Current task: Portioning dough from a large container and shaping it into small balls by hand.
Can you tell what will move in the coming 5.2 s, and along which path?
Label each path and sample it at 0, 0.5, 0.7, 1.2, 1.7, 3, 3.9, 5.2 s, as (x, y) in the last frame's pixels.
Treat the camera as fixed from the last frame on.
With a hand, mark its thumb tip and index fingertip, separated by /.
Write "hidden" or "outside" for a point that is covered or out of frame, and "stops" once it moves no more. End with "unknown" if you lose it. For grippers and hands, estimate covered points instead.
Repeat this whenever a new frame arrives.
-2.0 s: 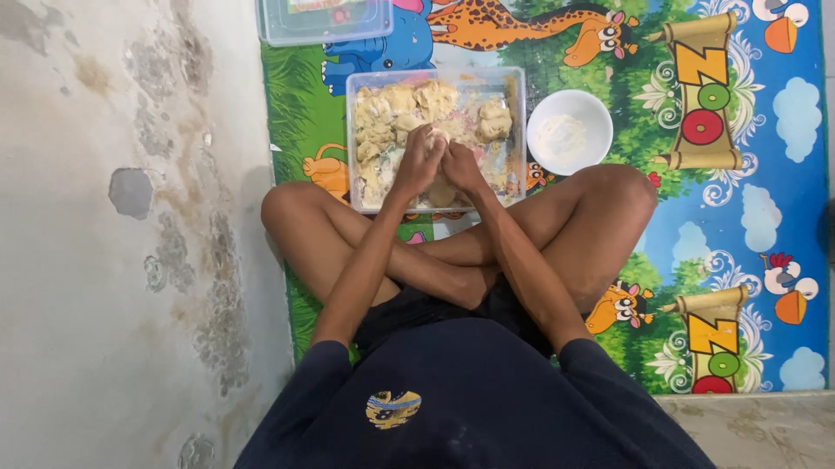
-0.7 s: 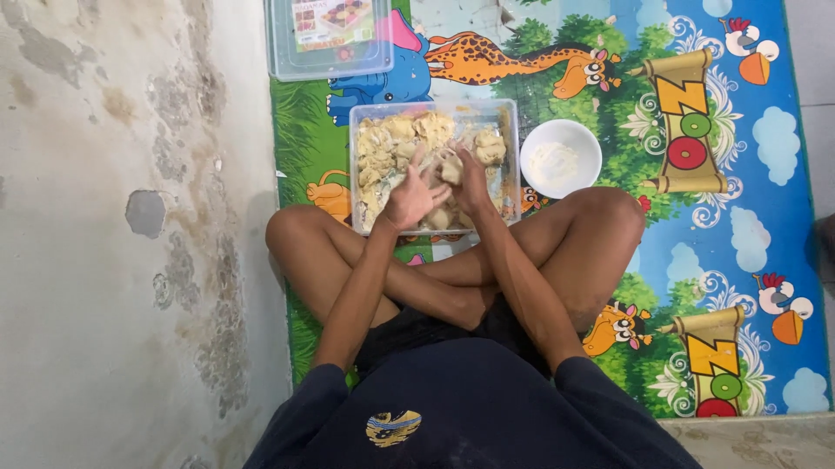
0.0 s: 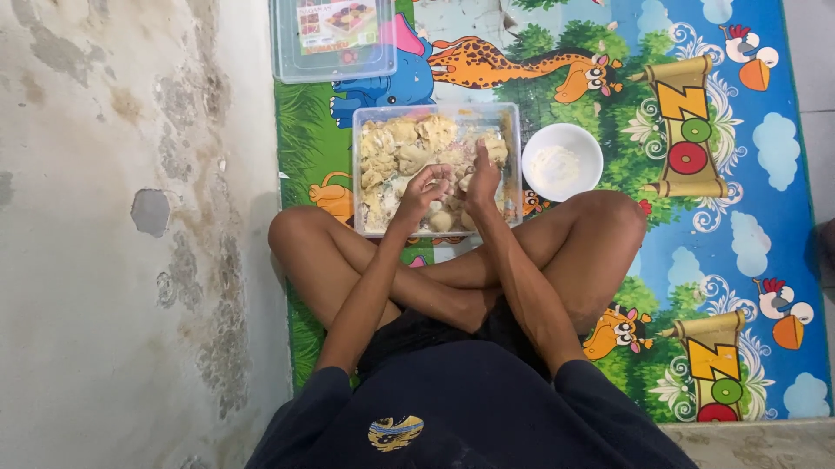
pale piece of dough: (470, 181) (441, 167) (410, 171) (412, 194) (458, 174) (407, 186) (483, 183) (424, 180)
left hand: (449, 181)/(450, 169) (446, 171)/(437, 151) (419, 159)/(419, 157) (408, 162)/(411, 170) (456, 183)/(457, 167) (398, 162)/(401, 172) (411, 171)/(413, 173) (412, 156)/(429, 153)
right hand: (483, 139)/(479, 154) (457, 150)/(427, 163) (455, 160)/(431, 168) (443, 164)/(435, 167) (467, 156)/(453, 162) (462, 163)/(453, 164) (515, 141)/(497, 151) (473, 148)/(459, 142)

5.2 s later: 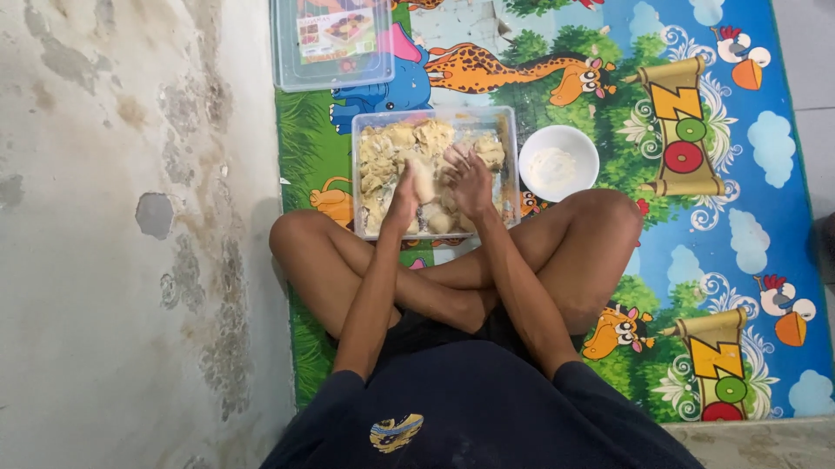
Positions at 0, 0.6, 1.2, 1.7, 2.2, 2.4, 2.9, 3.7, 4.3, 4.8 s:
pale piece of dough: (421, 181) (482, 184) (408, 176) (435, 173) (490, 183) (482, 178) (411, 182) (414, 179) (428, 175) (438, 184)
left hand: (409, 157)/(426, 156) (410, 166)/(419, 153) (422, 164)/(421, 166) (418, 163)/(437, 161) (412, 172)/(415, 169) (409, 162)/(409, 156) (403, 163)/(406, 163) (405, 178)/(414, 164) (434, 191)/(429, 152) (432, 189)/(441, 178)
right hand: (469, 150)/(455, 145) (498, 154)/(487, 167) (442, 170)/(424, 174) (452, 160)/(453, 164) (520, 152)/(498, 170) (515, 144)/(484, 164) (438, 184)/(421, 172) (464, 205)/(450, 154) (428, 202)/(441, 164) (430, 189)/(440, 187)

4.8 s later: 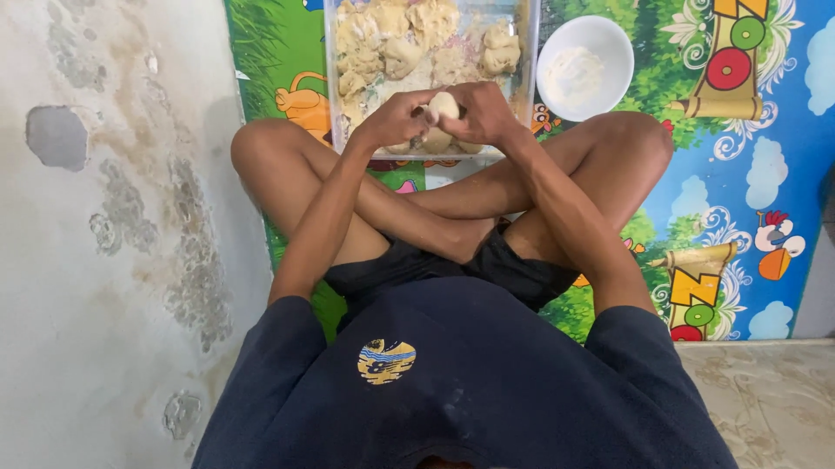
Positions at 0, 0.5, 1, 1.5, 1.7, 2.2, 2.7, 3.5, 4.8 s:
pale piece of dough: (444, 107) (434, 99) (428, 91) (440, 98) (447, 96) (420, 97) (438, 87) (431, 85) (443, 99)
left hand: (437, 117)/(448, 98) (426, 77)/(427, 102) (434, 92)/(430, 73) (433, 91)/(435, 65) (419, 82)/(439, 67) (402, 71)/(421, 75) (453, 102)/(433, 51) (432, 76)/(434, 63) (451, 105)/(449, 79)
right hand: (434, 114)/(446, 110) (431, 122)/(447, 115) (445, 87)/(453, 121) (433, 107)/(445, 117) (444, 87)/(454, 116) (435, 93)/(437, 125) (457, 66)/(457, 116) (442, 84)/(437, 121) (459, 74)/(467, 115)

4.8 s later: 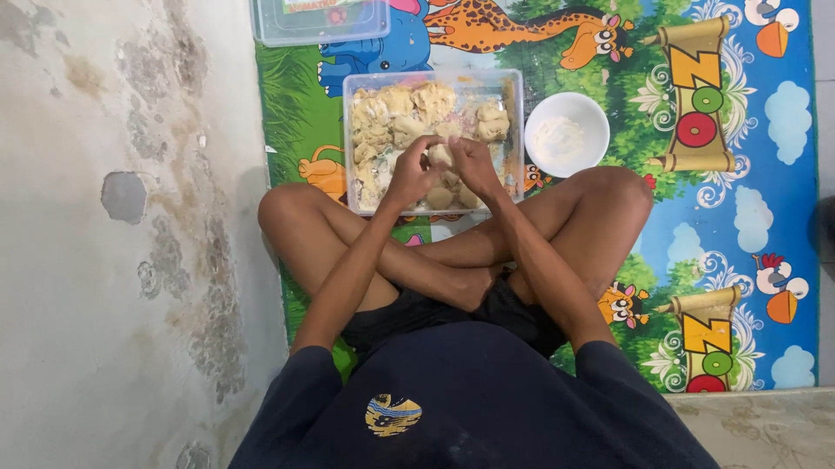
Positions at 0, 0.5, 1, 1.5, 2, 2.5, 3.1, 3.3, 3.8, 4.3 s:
left hand: (447, 160)/(444, 139) (437, 160)/(442, 167) (421, 137)/(432, 128) (430, 144)/(437, 131) (438, 155)/(433, 148) (457, 185)/(446, 162) (426, 146)/(440, 170) (443, 162)/(433, 151) (447, 167)/(451, 154) (436, 158)/(441, 152)
right hand: (452, 134)/(461, 167) (445, 140)/(451, 169) (433, 154)/(444, 143) (441, 149)/(446, 170) (426, 162)/(434, 152) (448, 139)/(456, 177) (437, 157)/(447, 171) (453, 143)/(457, 173) (447, 152)/(454, 173) (468, 136)/(442, 131)

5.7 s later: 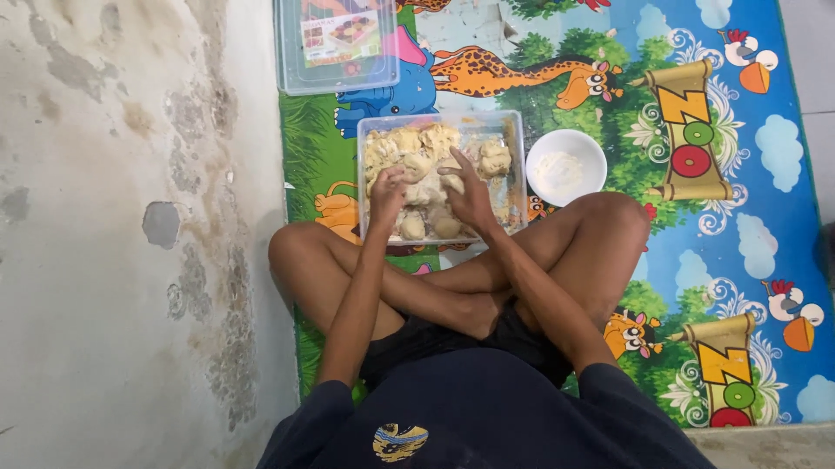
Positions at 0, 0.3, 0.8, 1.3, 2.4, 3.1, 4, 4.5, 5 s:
pale piece of dough: (451, 185) (473, 180) (485, 187) (497, 189) (440, 198) (415, 190) (452, 207) stops
left hand: (403, 182)/(403, 169) (400, 193)/(400, 189) (414, 204)/(420, 195) (406, 193)/(418, 189) (456, 186)/(453, 185) (392, 168)/(404, 181) (451, 221)/(447, 186) (454, 213)/(455, 204) (454, 216)/(435, 181)
right hand: (446, 189)/(452, 144) (463, 166)/(463, 178) (473, 165)/(464, 178) (502, 164)/(488, 186) (504, 190)/(459, 171) (439, 227)/(437, 222) (465, 196)/(456, 205) (448, 208)/(440, 193) (466, 199)/(452, 183)

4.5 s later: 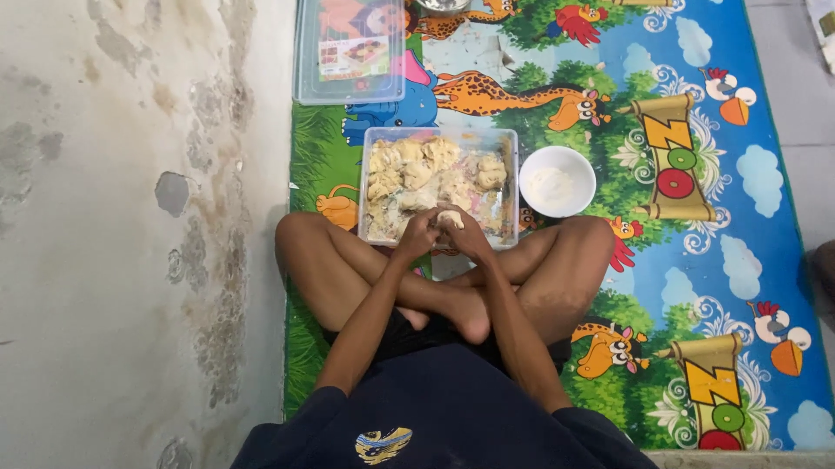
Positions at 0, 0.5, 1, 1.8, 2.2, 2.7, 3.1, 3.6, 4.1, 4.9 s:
pale piece of dough: (449, 219) (449, 222) (436, 218) (454, 207) (433, 218) (428, 224) (438, 218) (442, 219) stops
left hand: (449, 222)/(451, 214) (449, 223)/(433, 191) (444, 202)/(444, 218) (437, 212)/(447, 202) (438, 207)/(429, 199) (427, 202)/(431, 214) (432, 200)/(449, 212) (443, 217)/(441, 200) (437, 208)/(438, 196) (437, 216)/(435, 198)
right hand: (444, 218)/(439, 205) (462, 212)/(450, 197) (457, 210)/(439, 205) (449, 214)/(463, 205) (448, 214)/(444, 229) (440, 226)/(437, 244) (437, 226)/(440, 208) (454, 210)/(455, 233) (438, 218)/(444, 231) (452, 212)/(446, 238)

